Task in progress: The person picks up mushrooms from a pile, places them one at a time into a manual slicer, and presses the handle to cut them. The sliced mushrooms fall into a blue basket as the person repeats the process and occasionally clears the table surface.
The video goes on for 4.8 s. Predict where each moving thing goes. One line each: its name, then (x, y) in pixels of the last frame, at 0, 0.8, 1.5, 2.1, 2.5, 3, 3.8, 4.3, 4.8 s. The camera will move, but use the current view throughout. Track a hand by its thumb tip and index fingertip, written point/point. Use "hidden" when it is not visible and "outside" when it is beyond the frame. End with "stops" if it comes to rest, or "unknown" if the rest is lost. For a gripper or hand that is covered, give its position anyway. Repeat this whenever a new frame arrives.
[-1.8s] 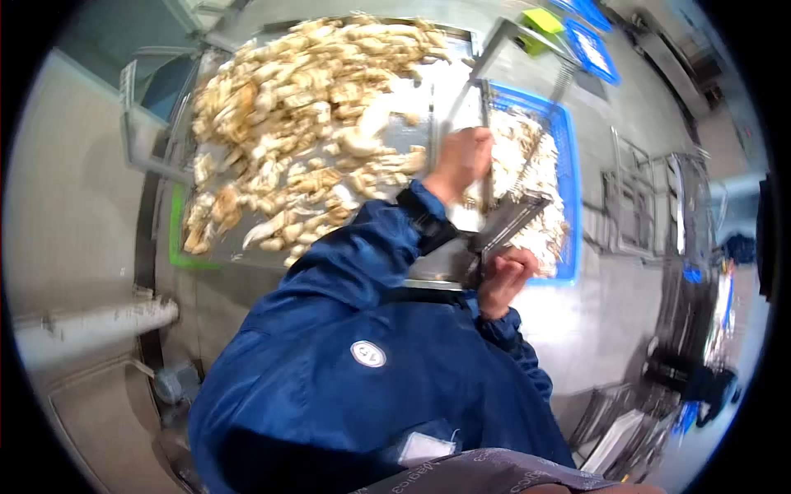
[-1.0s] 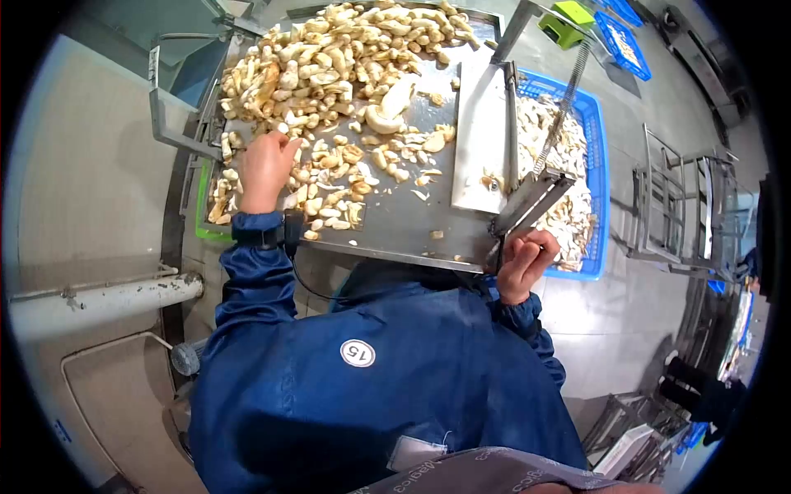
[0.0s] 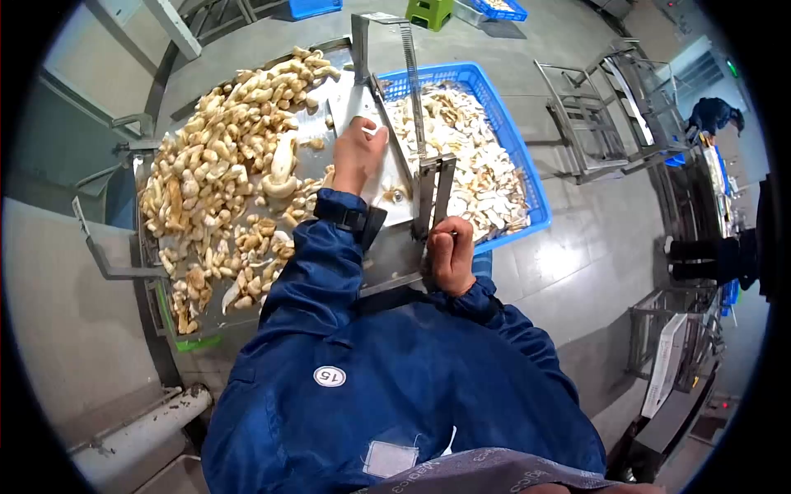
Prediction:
metal slicer lever with blade: (434, 191) (421, 181) (433, 188) (441, 188) (435, 195) (427, 195) (431, 192) (422, 186) (418, 187)
small pale mushroom: (370, 131) (392, 140) (390, 138) hidden hidden hidden hidden hidden hidden
small pale mushroom: hidden hidden hidden hidden hidden (203, 252) (339, 160) (392, 144) (393, 143)
left hand: (383, 130)/(373, 129) (388, 137)/(383, 135) (388, 137)/(385, 136) (385, 122)/(388, 119) (286, 172)/(282, 159) (213, 256)/(201, 262) (338, 156)/(339, 159) (389, 141)/(386, 139) (388, 139)/(384, 135)
right hand: (438, 236)/(439, 228) (455, 191)/(447, 187) (443, 222)/(438, 220) (440, 238)/(440, 226) (438, 234)/(436, 230) (444, 236)/(441, 227) (441, 234)/(439, 227) (449, 206)/(446, 201) (450, 205)/(447, 204)

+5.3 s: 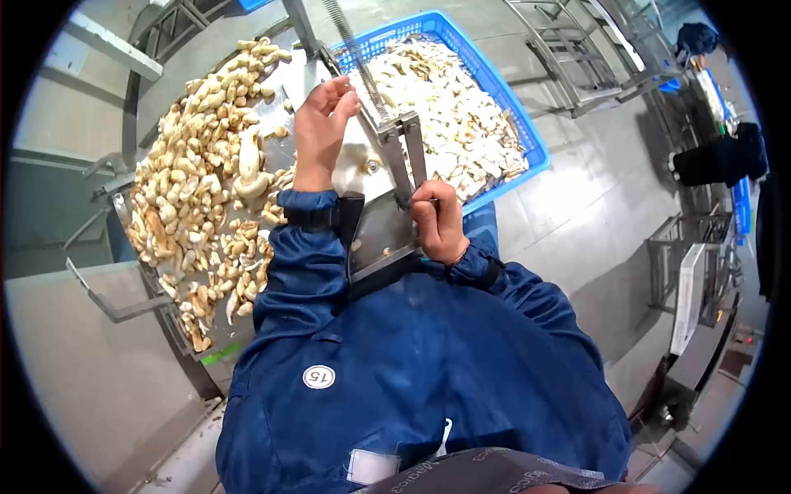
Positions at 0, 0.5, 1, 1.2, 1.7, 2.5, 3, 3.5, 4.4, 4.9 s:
long brown-stained mushroom: hidden hidden hidden hidden hidden (237, 195) (336, 107) (339, 95) (342, 104) (288, 151)
left hand: (352, 94)/(350, 82) (213, 199)/(208, 197) (193, 201)/(179, 199) (163, 197)/(135, 196) (225, 262)/(215, 237) (210, 187)/(224, 170) (313, 89)/(309, 89) (356, 114)/(333, 95) (358, 123)/(336, 105) (280, 160)/(278, 150)

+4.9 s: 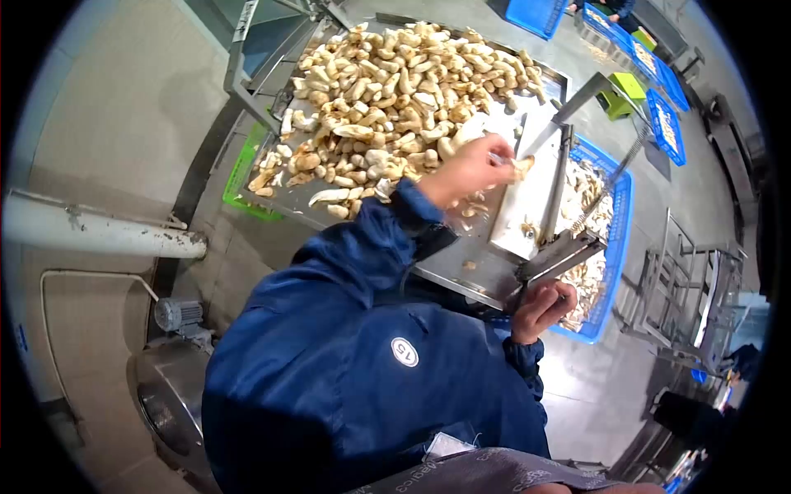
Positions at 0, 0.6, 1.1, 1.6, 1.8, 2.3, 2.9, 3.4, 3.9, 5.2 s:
metal slicer lever with blade: (562, 257) (561, 256) (566, 250) (565, 246) (566, 246) (570, 253) (570, 253) (570, 253) (570, 253) (579, 241)
long brown-stained mushroom: (517, 168) (353, 133) hidden hidden hidden hidden hidden hidden hidden hidden
round-capped mushroom with brown stem: hidden hidden (396, 136) (477, 152) (525, 209) (419, 235) (417, 233) (450, 216) (546, 178) (556, 185)
left hand: (507, 167)/(509, 158) (342, 138)/(351, 114) (383, 153)/(395, 132) (473, 153)/(482, 135) (525, 208)/(535, 191) (417, 230)/(426, 214) (417, 226)/(422, 213) (454, 206)/(461, 196) (554, 169)/(547, 155) (558, 184)/(553, 174)
right hand: (553, 290)/(556, 285) (554, 289)/(555, 284) (542, 286)/(554, 280) (541, 288)/(554, 281) (543, 291)/(558, 280) (553, 233)/(558, 226) (566, 289)/(573, 275) (570, 317)/(578, 300) (592, 299)/(613, 279) (626, 244)/(621, 231)

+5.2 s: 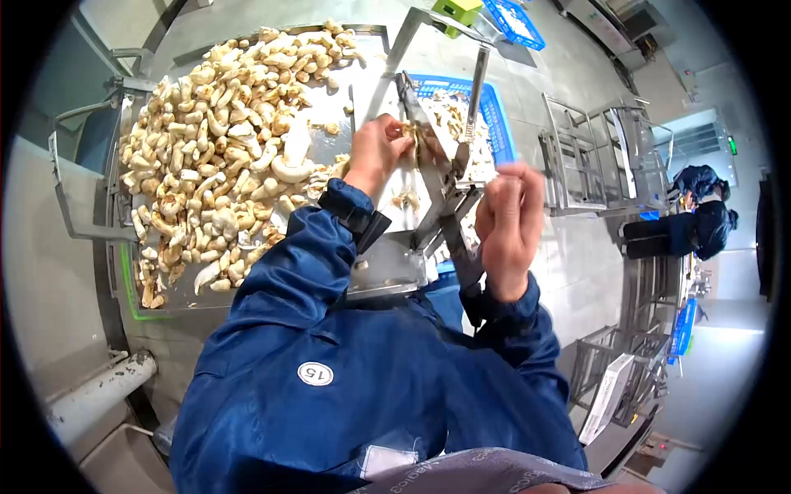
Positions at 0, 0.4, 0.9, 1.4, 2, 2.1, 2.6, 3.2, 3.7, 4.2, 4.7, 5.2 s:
small pale mushroom: hidden hidden hidden hidden hidden hidden hidden hidden (259, 158) (396, 148) (406, 146) (412, 148)
left hand: (411, 138)/(403, 130) (409, 141)/(403, 130) (412, 137)/(408, 129) (412, 138)/(410, 129) (410, 138)/(405, 131) (408, 138)/(404, 130) (432, 130)/(424, 113) (225, 157)/(221, 148) (259, 166)/(256, 152) (402, 139)/(395, 141) (406, 146)/(400, 138) (409, 150)/(407, 138)
right hand: (505, 186)/(493, 175) (500, 196)/(488, 187) (515, 172)/(502, 164) (510, 184)/(496, 172) (470, 234)/(463, 225) (451, 251)/(447, 244) (447, 253)/(454, 247) (445, 249)/(445, 243) (447, 248)/(443, 242) (448, 249)/(447, 244) (449, 247)/(447, 242) (477, 224)/(472, 219)

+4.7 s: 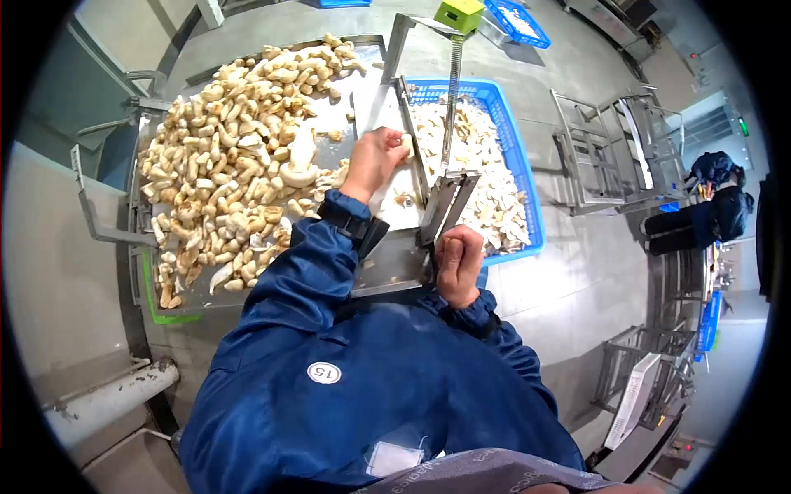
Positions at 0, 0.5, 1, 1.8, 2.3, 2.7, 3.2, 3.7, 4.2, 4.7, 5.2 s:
cream mushroom with rounded cap: hidden hidden hidden hidden hidden hidden (282, 199) (375, 155) (406, 139) stops
left hand: (406, 147)/(401, 140) (409, 150)/(406, 139) (410, 149)/(406, 139) (415, 146)/(412, 142) (371, 165)/(369, 147) (245, 226)/(228, 217) (288, 202)/(277, 195) (372, 134)/(374, 142) (401, 135)/(397, 127) (407, 129)/(401, 131) (407, 132)/(401, 135)
right hand: (448, 240)/(447, 235) (467, 210)/(463, 207) (472, 204)/(466, 198) (453, 245)/(450, 240) (450, 242)/(448, 236) (448, 242)/(447, 238) (447, 241)/(446, 239) (445, 243)/(446, 237) (450, 239)/(449, 236) (461, 229)/(459, 227) (453, 241)/(449, 238)

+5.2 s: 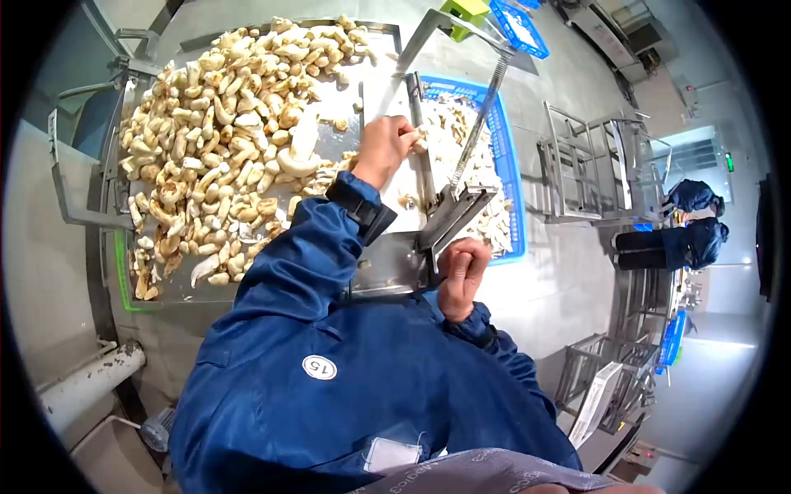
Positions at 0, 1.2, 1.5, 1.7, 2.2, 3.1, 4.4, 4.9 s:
left hand: (419, 133)/(411, 134) (416, 138)/(411, 129) (418, 138)/(407, 126) (417, 138)/(408, 126) (438, 135)/(430, 131) (257, 186)/(252, 167) (413, 139)/(411, 135) (416, 139)/(411, 135)
right hand: (460, 252)/(457, 249) (505, 213)/(493, 210) (481, 236)/(475, 234) (488, 225)/(485, 215) (452, 252)/(460, 249) (451, 252)/(451, 246) (457, 249)/(456, 246) (468, 243)/(466, 238)

